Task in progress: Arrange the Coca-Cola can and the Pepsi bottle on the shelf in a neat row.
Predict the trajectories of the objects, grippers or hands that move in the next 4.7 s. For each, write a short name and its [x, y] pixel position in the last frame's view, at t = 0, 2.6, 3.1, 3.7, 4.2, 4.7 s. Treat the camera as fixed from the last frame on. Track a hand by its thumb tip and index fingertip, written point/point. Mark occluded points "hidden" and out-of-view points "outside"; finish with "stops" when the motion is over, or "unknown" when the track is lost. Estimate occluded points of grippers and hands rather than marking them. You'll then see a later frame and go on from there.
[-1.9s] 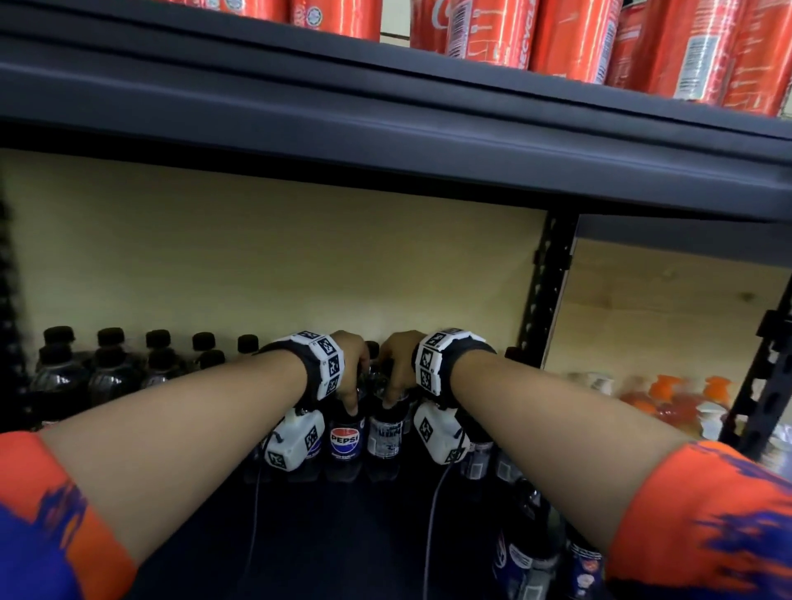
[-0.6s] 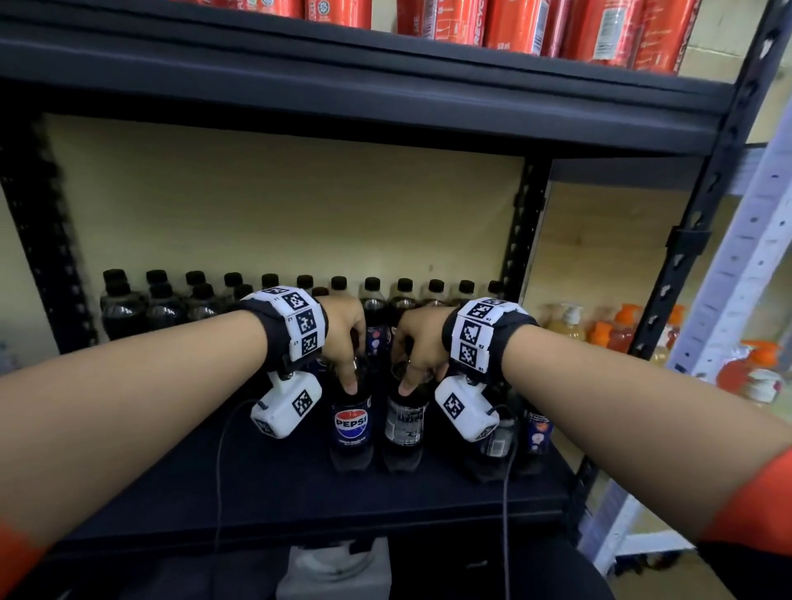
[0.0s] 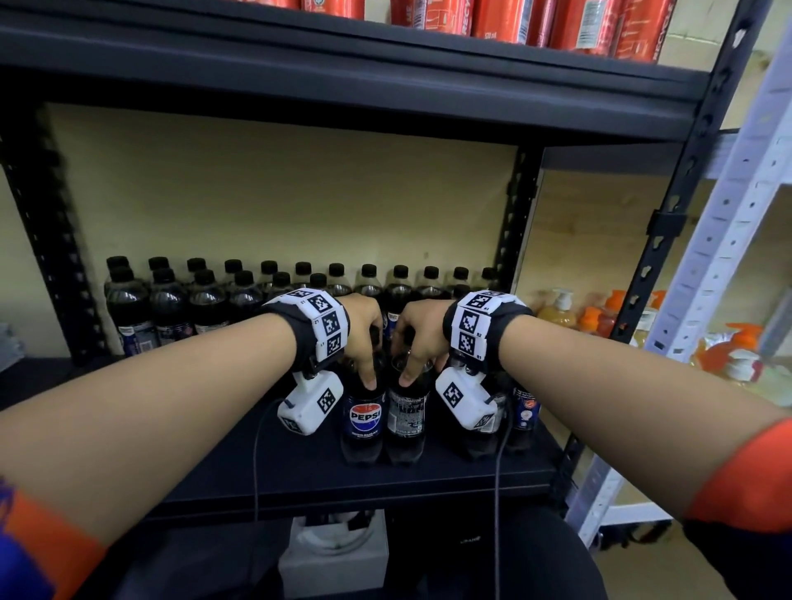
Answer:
Pepsi bottle: [407, 408] [409, 389] stops
Pepsi bottle: [281, 292] [281, 330] [282, 334] [326, 324] [359, 334] [362, 336]
Pepsi bottle: [318, 285] [312, 327] [312, 328] [369, 316] [399, 335] [398, 337]
left hand: [374, 385]/[372, 352] [286, 318]/[285, 300] [290, 316]/[291, 297] [335, 302]/[334, 284] [373, 318]/[370, 299] [377, 323]/[374, 305]
right hand: [404, 384]/[399, 358] [316, 302]/[317, 290] [314, 315]/[311, 293] [370, 304]/[378, 287] [397, 318]/[403, 305] [395, 326]/[397, 312]

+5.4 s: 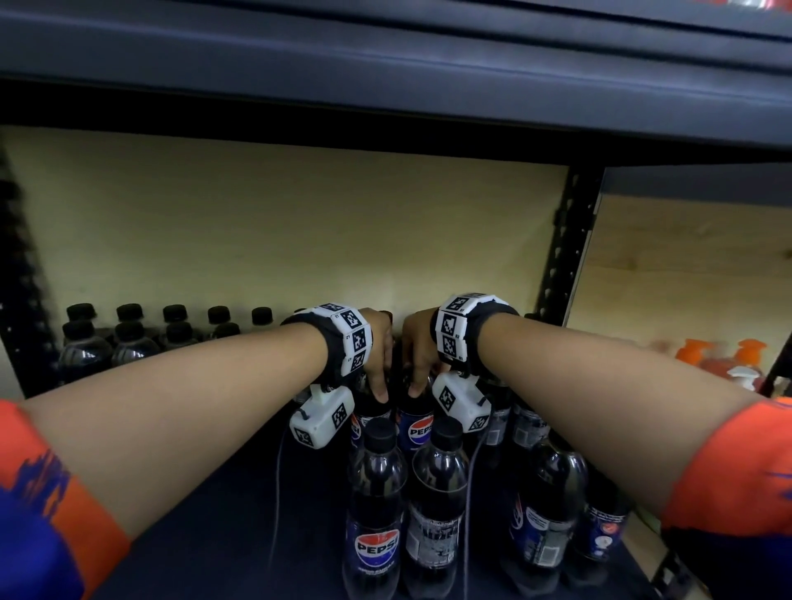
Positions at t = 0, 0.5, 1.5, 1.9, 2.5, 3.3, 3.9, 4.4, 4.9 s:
Pepsi bottle: hidden hidden [176, 395] [174, 401] [170, 411] [164, 451] [188, 535] [194, 544] [197, 545]
Pepsi bottle: hidden hidden [221, 387] [219, 399] [218, 408] [244, 439] [251, 543] [250, 553] [254, 557]
left hand: [390, 396]/[385, 369] [370, 373]/[362, 340] [183, 356]/[186, 324] unknown
right hand: [410, 394]/[412, 375] [396, 369]/[412, 352] [218, 355]/[245, 321] [216, 369]/[220, 335] [208, 385]/[222, 352] [248, 403]/[250, 363] [257, 510]/[262, 449] [251, 517]/[254, 459] [254, 515]/[256, 456]

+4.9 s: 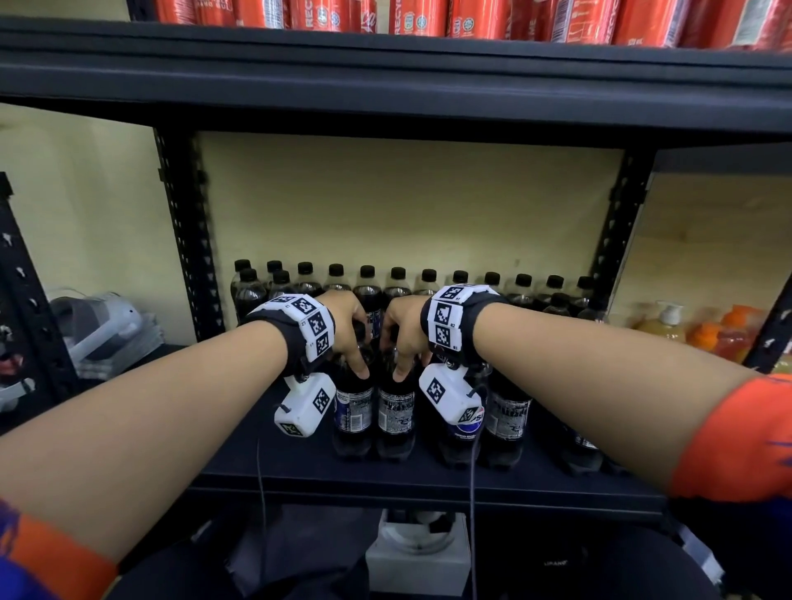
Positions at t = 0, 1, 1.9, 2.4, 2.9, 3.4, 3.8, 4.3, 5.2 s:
Pepsi bottle: [396, 406] [403, 387] stops
Pepsi bottle: [250, 297] [250, 297] [247, 315] [245, 317] [264, 296] [329, 298] [357, 323] [361, 336] [363, 337]
Pepsi bottle: [281, 285] [281, 285] [277, 315] [279, 317] [315, 288] [381, 295] [393, 321] [393, 336] [396, 343]
left hand: [368, 379]/[360, 346] [267, 266]/[247, 247] [259, 312]/[249, 299] [252, 311]/[249, 295] [268, 281]/[270, 261] [335, 281]/[335, 263] [366, 310]/[364, 291] [370, 324]/[369, 305] [373, 325]/[370, 305]
right hand: [399, 377]/[390, 350] [335, 269]/[352, 250] [277, 304]/[284, 288] [276, 315]/[281, 296] [320, 273]/[311, 255] [380, 279]/[372, 262] [386, 307]/[390, 294] [390, 323]/[390, 312] [392, 325]/[393, 312]

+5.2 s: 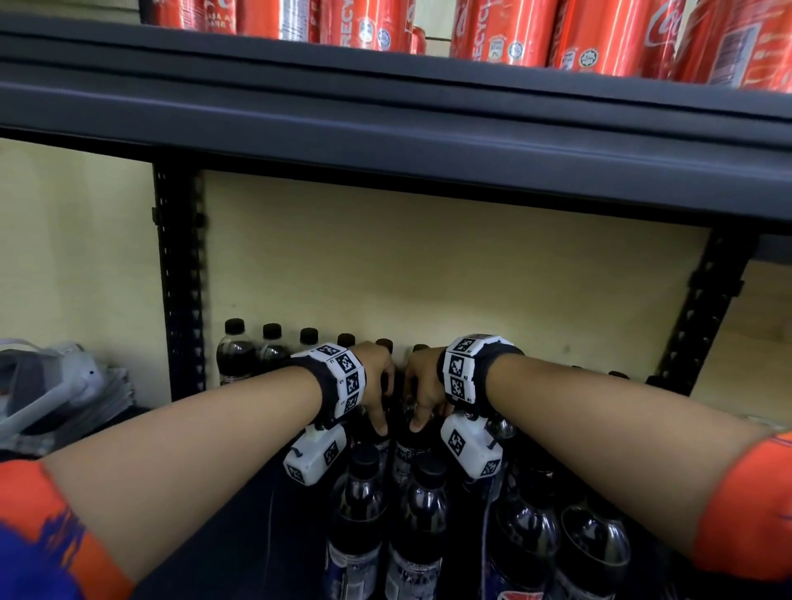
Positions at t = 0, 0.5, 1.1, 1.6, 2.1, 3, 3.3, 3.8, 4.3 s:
Pepsi bottle: [235, 355] [235, 355] [235, 355] [216, 374] [198, 392] [169, 533] [167, 568] [178, 557] [185, 547]
Pepsi bottle: [272, 350] [272, 350] [272, 350] [244, 388] [237, 395] [242, 520] [235, 569] [241, 560] [248, 551]
left hand: [387, 431]/[385, 397] [274, 337]/[254, 318] [240, 340]/[245, 307] unknown
right hand: [412, 432]/[413, 407] [339, 337]/[357, 317] [261, 333]/[271, 311] [255, 370]/[258, 341] [237, 385]/[253, 361] [246, 476]/[258, 432] [234, 527]/[251, 468] [236, 528]/[252, 472] [231, 533]/[254, 474]

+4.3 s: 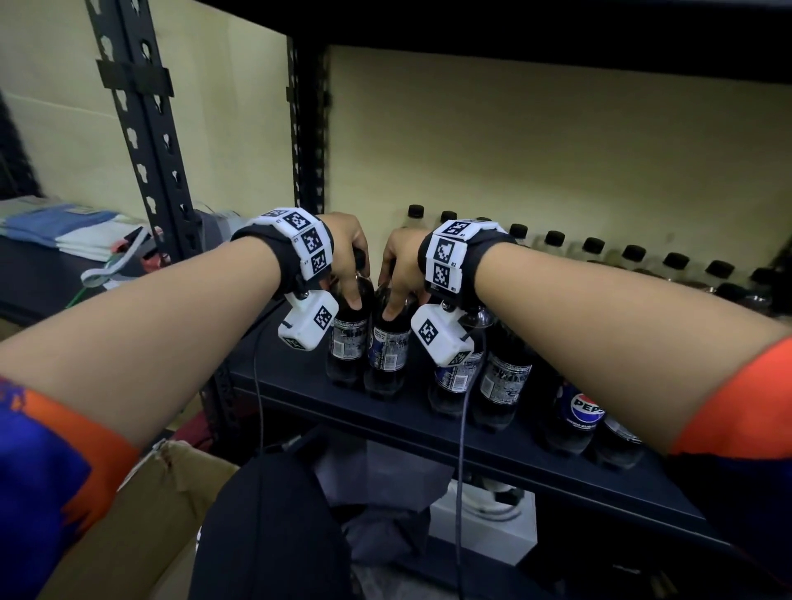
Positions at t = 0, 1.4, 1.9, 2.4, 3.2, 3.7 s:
Pepsi bottle: [349, 332] [349, 294] stops
Pepsi bottle: [389, 343] [393, 297] stops
Pepsi bottle: [415, 218] [415, 218] [402, 222] [390, 226] [375, 254] [375, 263]
Pepsi bottle: [448, 218] [448, 218] [433, 218] [420, 219] [406, 254] [406, 261]
left hand: [357, 309]/[358, 280] [412, 224]/[420, 200] unknown

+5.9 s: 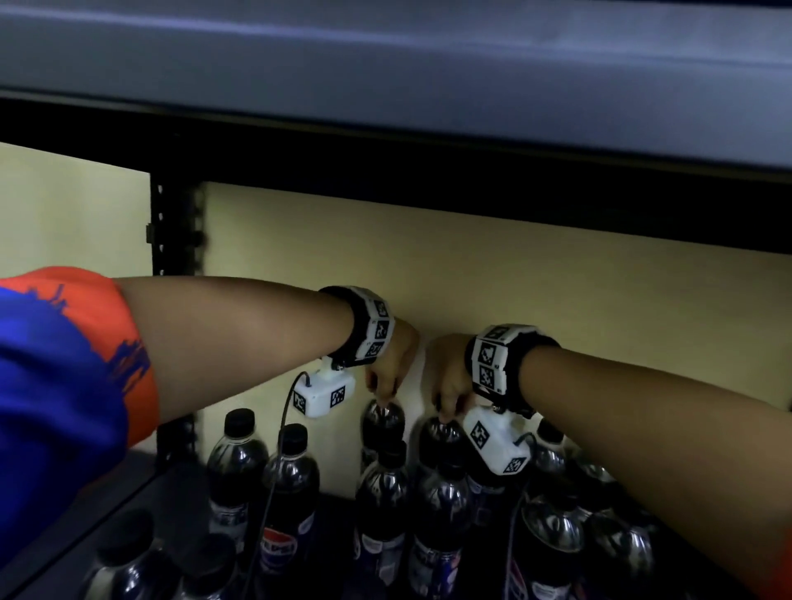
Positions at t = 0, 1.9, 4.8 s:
left hand: [386, 403]/[381, 390] [297, 396]/[294, 383] unknown
right hand: [436, 424]/[446, 411] [316, 393]/[329, 386] unknown

